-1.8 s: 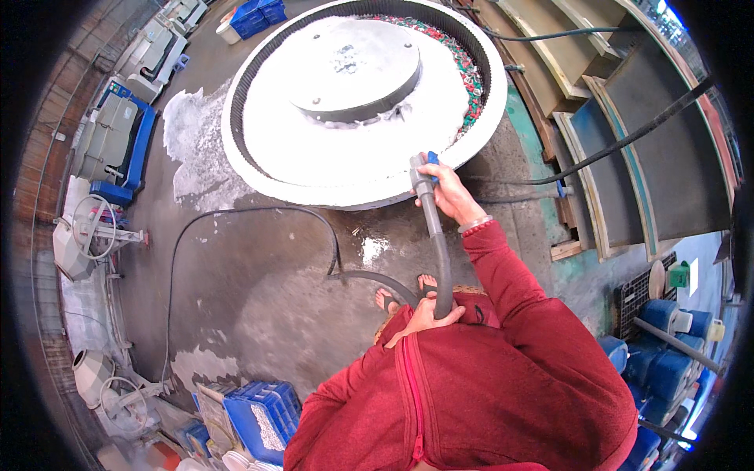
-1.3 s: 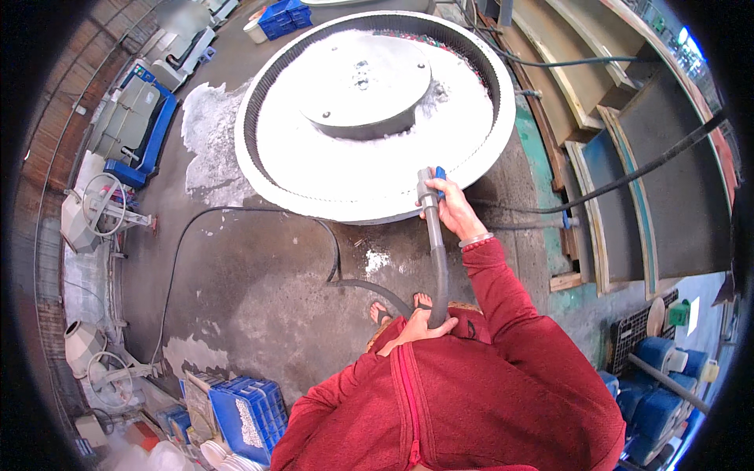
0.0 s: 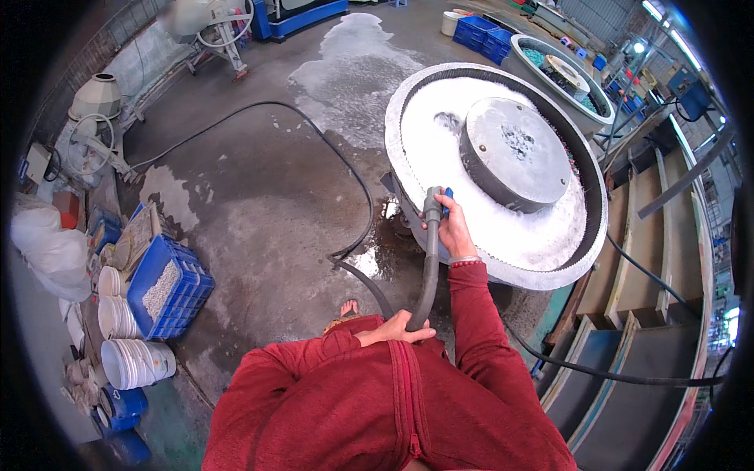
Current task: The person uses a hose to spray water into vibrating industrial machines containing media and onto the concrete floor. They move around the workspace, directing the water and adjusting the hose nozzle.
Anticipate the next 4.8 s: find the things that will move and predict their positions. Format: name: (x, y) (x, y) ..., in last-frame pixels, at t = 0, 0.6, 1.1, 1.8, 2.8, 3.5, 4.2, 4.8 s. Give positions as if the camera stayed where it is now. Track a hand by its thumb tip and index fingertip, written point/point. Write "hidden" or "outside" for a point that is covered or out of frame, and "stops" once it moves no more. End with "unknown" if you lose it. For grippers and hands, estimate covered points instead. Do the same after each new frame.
gray water hose with blue valve nozzle: (431, 268) (421, 248) (403, 240) (399, 230) (393, 230) (388, 235) (377, 220) (407, 269)
left hand: (433, 332)/(421, 337) (413, 314)/(402, 318) (388, 303)/(376, 303) (372, 289)/(366, 290) (366, 293)/(362, 297) (368, 292)/(362, 293) (377, 296)/(367, 300) (397, 330)/(391, 340)
right hand: (438, 196)/(438, 190) (435, 177)/(437, 173) (426, 169)/(426, 167) (422, 171)/(417, 174) (414, 158)/(416, 160) (425, 175)/(446, 172) (400, 167)/(399, 142) (441, 218)/(442, 201)

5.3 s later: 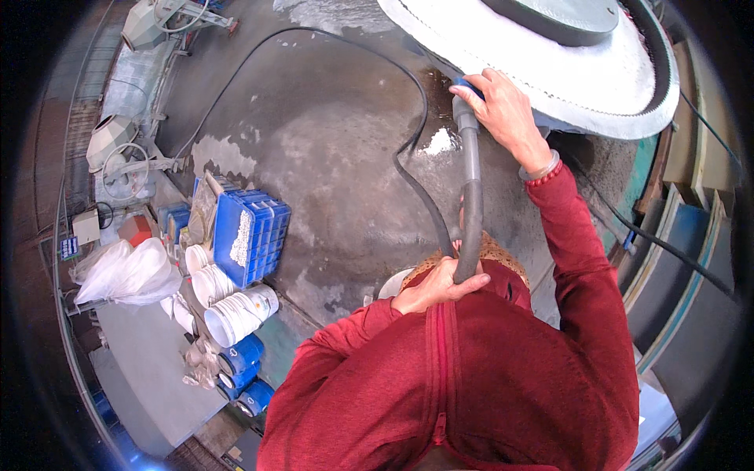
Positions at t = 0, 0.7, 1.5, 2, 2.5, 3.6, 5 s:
gray water hose with blue valve nozzle: (472, 194) (454, 331) (636, 298) (676, 227) (688, 188) (658, 101) (645, 63)
left hand: (485, 279)/(476, 281) (451, 350)/(444, 354) (611, 346)/(604, 345) (659, 282)/(646, 280) (683, 243)/(677, 242) (671, 125)/(669, 131) (660, 87)/(656, 91)
right hand: (461, 92)/(474, 83) (476, 274)/(494, 256) (678, 227)/(663, 230) (696, 167)/(688, 165) (690, 130)/(683, 131) (671, 181)/(664, 183) (668, 187)/(662, 189)

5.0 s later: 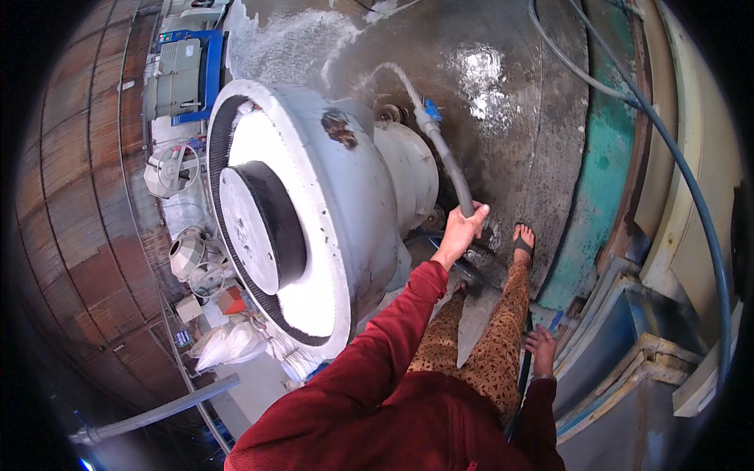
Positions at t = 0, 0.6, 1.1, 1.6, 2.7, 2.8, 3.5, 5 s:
gray water hose with blue valve nozzle: (451, 167) (452, 162) (444, 225) (431, 328) (310, 396) (308, 395) (271, 375) (239, 348)
left hand: (487, 206)/(485, 212) (491, 210)/(489, 213) (475, 256)/(473, 265) (442, 350)/(437, 359) (322, 406)/(315, 395) (320, 404)/(313, 394) (283, 387)/(280, 380) (248, 358)/(246, 357)
right hand: (541, 331)/(539, 326) (541, 331)/(537, 327) (545, 320)/(542, 316) (530, 321)/(527, 315) (427, 343)/(431, 337) (427, 341)/(431, 336) (400, 345)/(407, 338) (338, 334)/(340, 331)

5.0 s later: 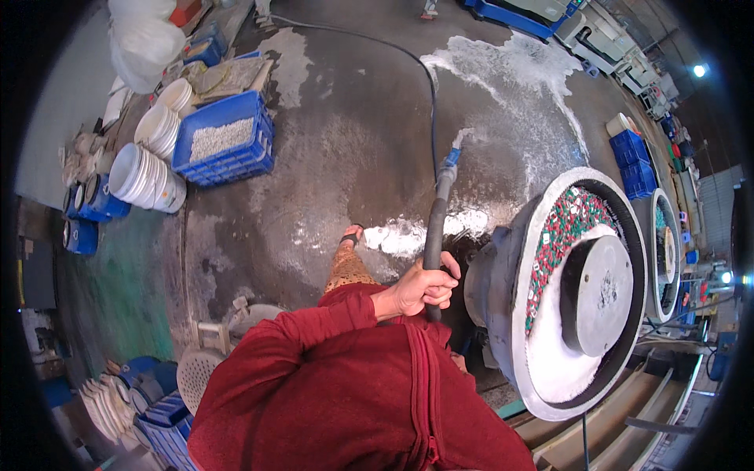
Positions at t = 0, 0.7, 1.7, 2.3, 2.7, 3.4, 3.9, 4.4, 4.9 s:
gray water hose with blue valve nozzle: (437, 218) (450, 111) (453, 110) (445, 101) (456, 112) (467, 143) (457, 161) (465, 153) (523, 170)
left hand: (453, 281)/(454, 275) (446, 142)/(448, 134) (438, 142)/(441, 140) (420, 126)/(425, 124) (430, 142)/(435, 141) (439, 177)/(444, 174) (431, 201)/(434, 199) (432, 207)/(435, 204) (462, 190)/(464, 191)
right hand: (451, 353)/(446, 348) (421, 287)/(420, 281) (419, 287)/(417, 281) (373, 289)/(377, 285) (385, 294)/(390, 288) (382, 317)/(387, 313) (385, 337)/(386, 335) (404, 314)/(404, 306) (395, 310)/(398, 303)

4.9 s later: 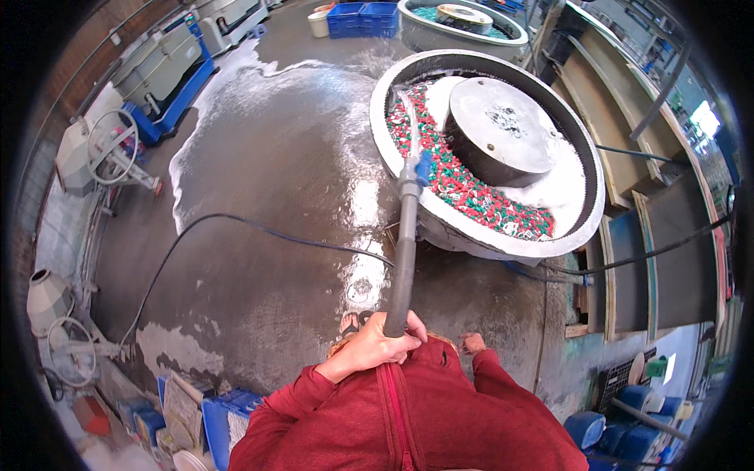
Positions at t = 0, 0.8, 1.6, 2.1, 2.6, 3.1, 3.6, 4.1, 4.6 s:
gray water hose with blue valve nozzle: (405, 251) (365, 220) (389, 219) (419, 240) (493, 289) (495, 298) (481, 282) (493, 284) (485, 288)
left hand: (419, 342)/(421, 340) (364, 302)/(366, 299) (393, 301)/(394, 299) (414, 314)/(416, 311) (461, 357)/(463, 356) (462, 367)/(464, 366) (442, 352)/(445, 353) (454, 353)/(454, 352) (453, 354)/(457, 353)
right hand: (463, 341)/(457, 335) (426, 365)/(424, 361) (453, 349)/(448, 342) (450, 357)/(449, 350) (451, 389)/(450, 386) (458, 377)/(460, 371) (447, 364)/(448, 358) (550, 243)/(546, 235) (519, 229)/(513, 228)

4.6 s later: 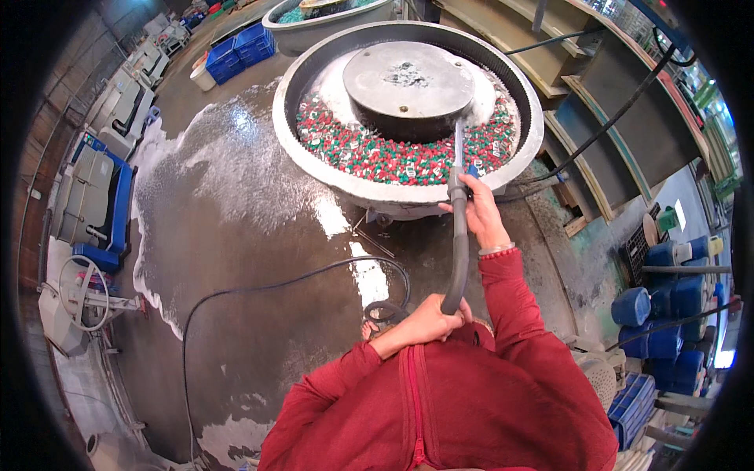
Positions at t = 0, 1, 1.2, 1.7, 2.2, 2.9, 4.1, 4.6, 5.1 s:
gray water hose with blue valve nozzle: (461, 247) (342, 259) (336, 267) (324, 270) (312, 238) (243, 206) (232, 206) stops
left hand: (463, 323)/(466, 320) (371, 324)/(366, 317) (358, 334)/(355, 327) (343, 329)/(340, 323) (326, 296)/(323, 293) (234, 252)/(232, 251) (233, 256)/(231, 254) stops
right hand: (465, 174)/(460, 176) (323, 185)/(323, 183) (322, 192)/(323, 185) (305, 195)/(306, 192) (305, 169)/(306, 170) (260, 149)/(273, 148) (237, 146)/(249, 136) (233, 151)/(245, 142) (240, 152)/(246, 148)

